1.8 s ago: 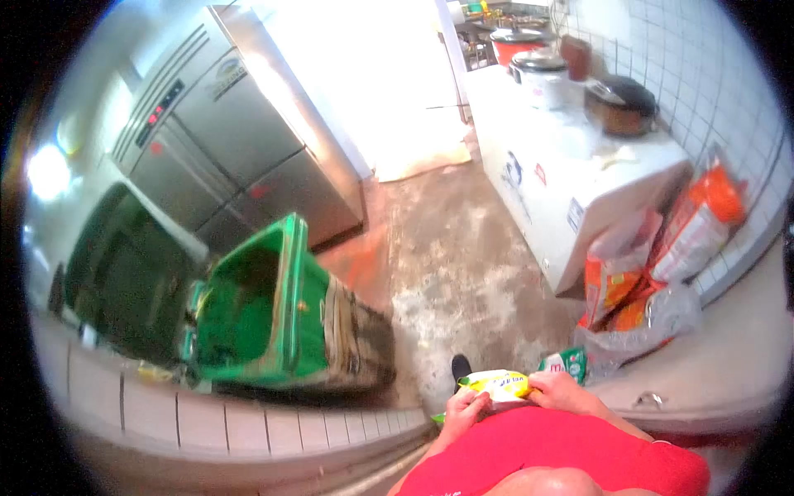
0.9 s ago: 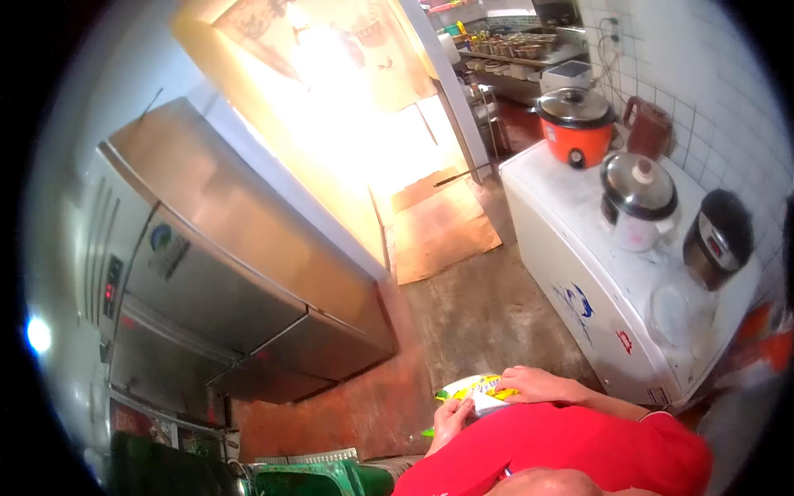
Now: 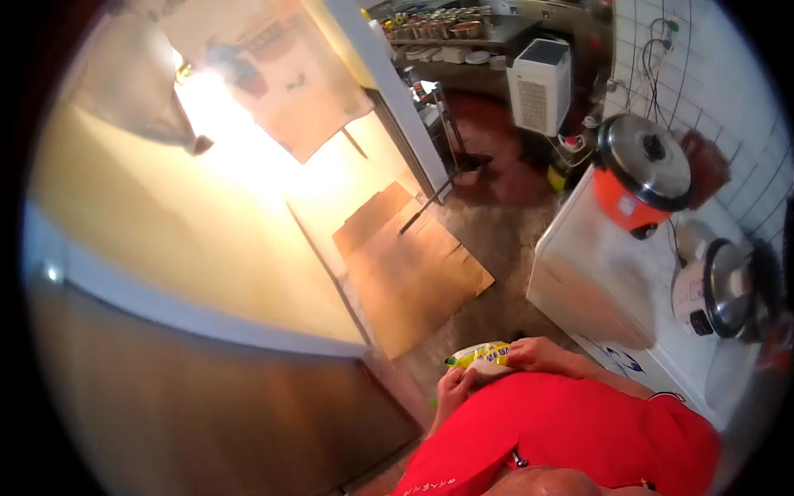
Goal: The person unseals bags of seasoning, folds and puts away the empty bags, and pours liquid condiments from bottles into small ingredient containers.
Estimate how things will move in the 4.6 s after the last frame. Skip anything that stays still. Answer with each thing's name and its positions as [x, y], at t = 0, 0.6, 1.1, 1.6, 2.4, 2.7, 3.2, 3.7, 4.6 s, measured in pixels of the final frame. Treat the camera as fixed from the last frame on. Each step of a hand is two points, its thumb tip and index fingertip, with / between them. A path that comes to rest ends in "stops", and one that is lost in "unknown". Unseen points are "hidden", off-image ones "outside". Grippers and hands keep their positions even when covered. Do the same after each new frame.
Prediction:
yellow seasoning bag: [481, 356] [459, 201] [465, 123] [457, 88] [477, 34] [476, 28] [472, 8] outside [493, 5]
white and green seasoning bag: [486, 373] [460, 207] [460, 125] [455, 87] [475, 32] [474, 27] [470, 7] outside [496, 3]
left hand: [473, 370]/[470, 383] [451, 208]/[450, 217] [456, 123]/[455, 131] [449, 88]/[447, 94] [473, 31]/[472, 34] [472, 24]/[471, 27] [469, 6]/[468, 8] outside/[484, 1] [491, 5]/[492, 7]
right hand: [511, 370]/[513, 367] [484, 204]/[482, 201] [475, 126]/[475, 124] [468, 84]/[466, 82] [483, 31]/[484, 32] [482, 27]/[481, 27] [477, 5]/[476, 4] outside outside

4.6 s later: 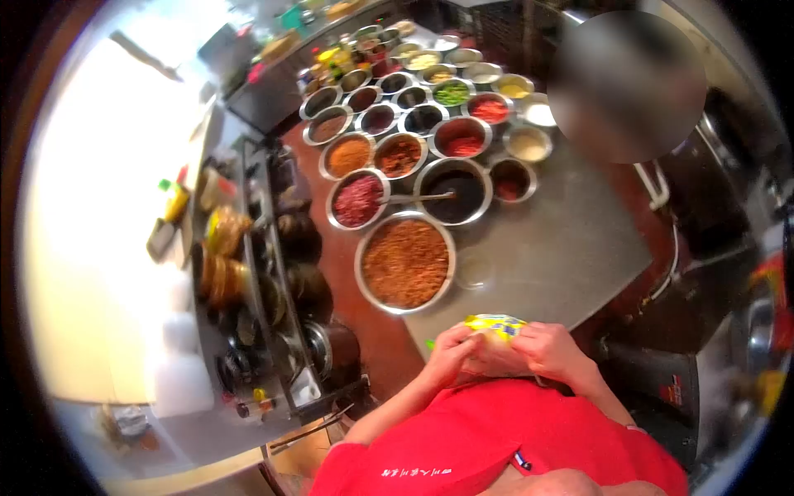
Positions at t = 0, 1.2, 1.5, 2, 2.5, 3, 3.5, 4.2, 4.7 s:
yellow seasoning bag: [495, 326] [633, 219] [655, 199] [629, 165] [603, 147] [618, 165] stops
white and green seasoning bag: [494, 357] [631, 253] [656, 227] [634, 191] [630, 185] [648, 202] [635, 206] [666, 179] [708, 152]
left hand: [478, 338]/[478, 346] [611, 236]/[614, 240] [638, 222]/[640, 229] [614, 198]/[613, 197] [636, 207]/[634, 207] [632, 214]/[628, 214] [626, 219]/[621, 218] [676, 183]/[674, 187] [700, 163]/[700, 168]
right hand: [523, 352]/[524, 349] [648, 237]/[649, 234] [663, 204]/[662, 203] [637, 164]/[635, 162] [610, 163]/[607, 164] [653, 173]/[635, 180] [624, 171]/[619, 183] [655, 153]/[644, 163] [697, 137]/[693, 143]

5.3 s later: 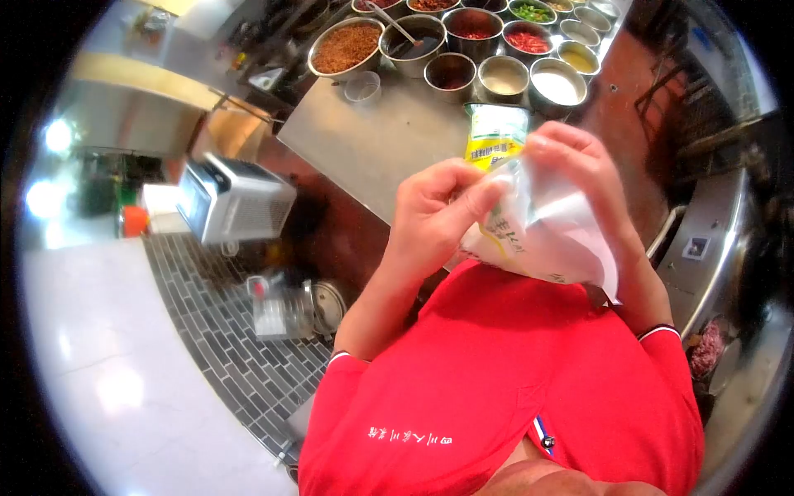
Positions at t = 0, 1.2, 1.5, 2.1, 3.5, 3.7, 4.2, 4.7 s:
white and green seasoning bag: [536, 232] [477, 269] [480, 258] [511, 240] [703, 129] [696, 91] [675, 55] [681, 44]
left hand: [497, 188]/[494, 194] [482, 255]/[477, 252] [479, 252]/[472, 249] [499, 245]/[496, 243] [699, 114]/[698, 118] [683, 74]/[683, 78] [642, 34]/[644, 37] [580, 7]/[579, 10]
right hand: [534, 141]/[526, 157] [484, 253]/[492, 249] [480, 239]/[487, 242] [539, 216]/[537, 217] [714, 139]/[714, 132] [709, 97]/[707, 93] [687, 57]/[689, 59] [690, 45]/[693, 48]

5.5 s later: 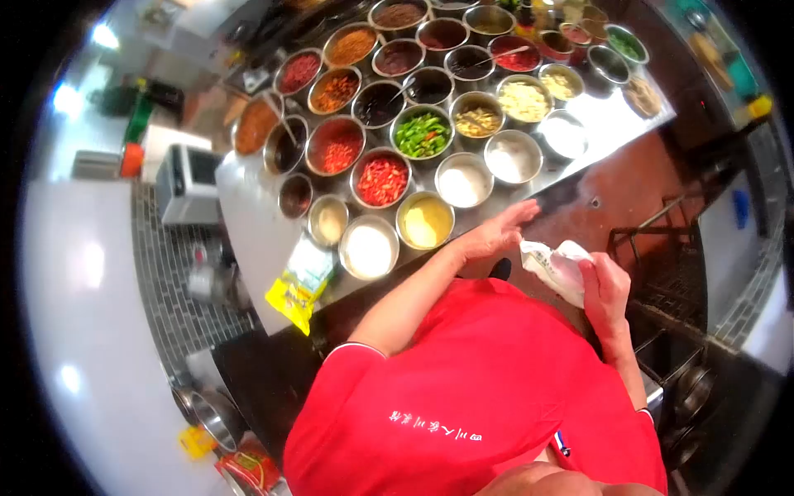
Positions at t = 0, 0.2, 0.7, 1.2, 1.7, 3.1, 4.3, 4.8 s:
white and green seasoning bag: [556, 269] [538, 249] [509, 223] [506, 215] [507, 212] [495, 195] [500, 207] [491, 218]
left hand: [522, 238]/[533, 200] [509, 255]/[532, 214] [487, 225]/[515, 221] [471, 214]/[512, 217] [462, 211]/[506, 212] [455, 198]/[491, 196] [468, 205]/[492, 204] [473, 215]/[493, 214]
right hand: [582, 262]/[586, 265] [564, 230]/[571, 236] [478, 150]/[485, 154] [471, 148]/[483, 148] [474, 153]/[483, 150] [458, 143]/[471, 149] [472, 139]/[481, 143] [472, 141]/[480, 142]

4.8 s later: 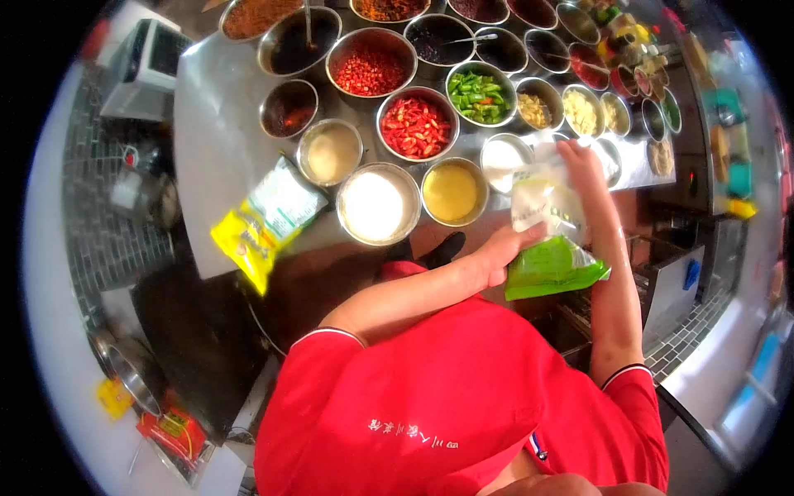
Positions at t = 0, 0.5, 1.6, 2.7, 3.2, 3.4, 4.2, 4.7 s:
white and green seasoning bag: [550, 227] [536, 236] [537, 301] [531, 172] hidden hidden hidden hidden
left hand: [544, 222]/[551, 224] [528, 240]/[532, 229] [514, 305]/[525, 282] [471, 256]/[474, 234] [473, 251]/[477, 231] [475, 258]/[478, 237] [467, 271]/[461, 257] [316, 279]/[310, 274]
right hand: [561, 143]/[558, 144] [575, 178]/[574, 180] [548, 319]/[548, 306] [537, 163]/[536, 159] [538, 153]/[547, 151] [529, 184]/[536, 183] [501, 256]/[504, 258] [496, 304]/[495, 299]

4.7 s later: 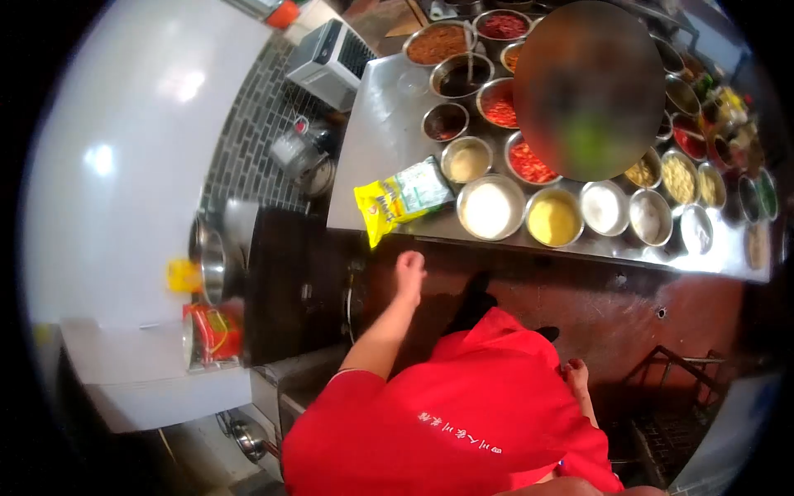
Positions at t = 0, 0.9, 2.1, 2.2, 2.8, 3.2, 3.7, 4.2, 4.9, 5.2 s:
yellow seasoning bag: [402, 198] [366, 191] [402, 186] [388, 186] [356, 233] [350, 235] [374, 242] [391, 229] stops
left hand: [420, 255]/[417, 252] [376, 187]/[383, 199] [362, 168]/[369, 167] [345, 165]/[351, 165] [326, 192]/[322, 203] [324, 196]/[318, 208] [355, 189]/[362, 190] [380, 185]/[384, 185] [374, 188]/[372, 192] [374, 191]/[371, 191]
right hand: [566, 364]/[567, 360] [416, 240]/[422, 212] [426, 190]/[430, 184] [409, 193]/[421, 178] [334, 161]/[352, 166] [328, 161]/[333, 181] [339, 187]/[354, 190] [367, 182]/[376, 184] [375, 182]/[383, 187] [362, 192]/[373, 195]

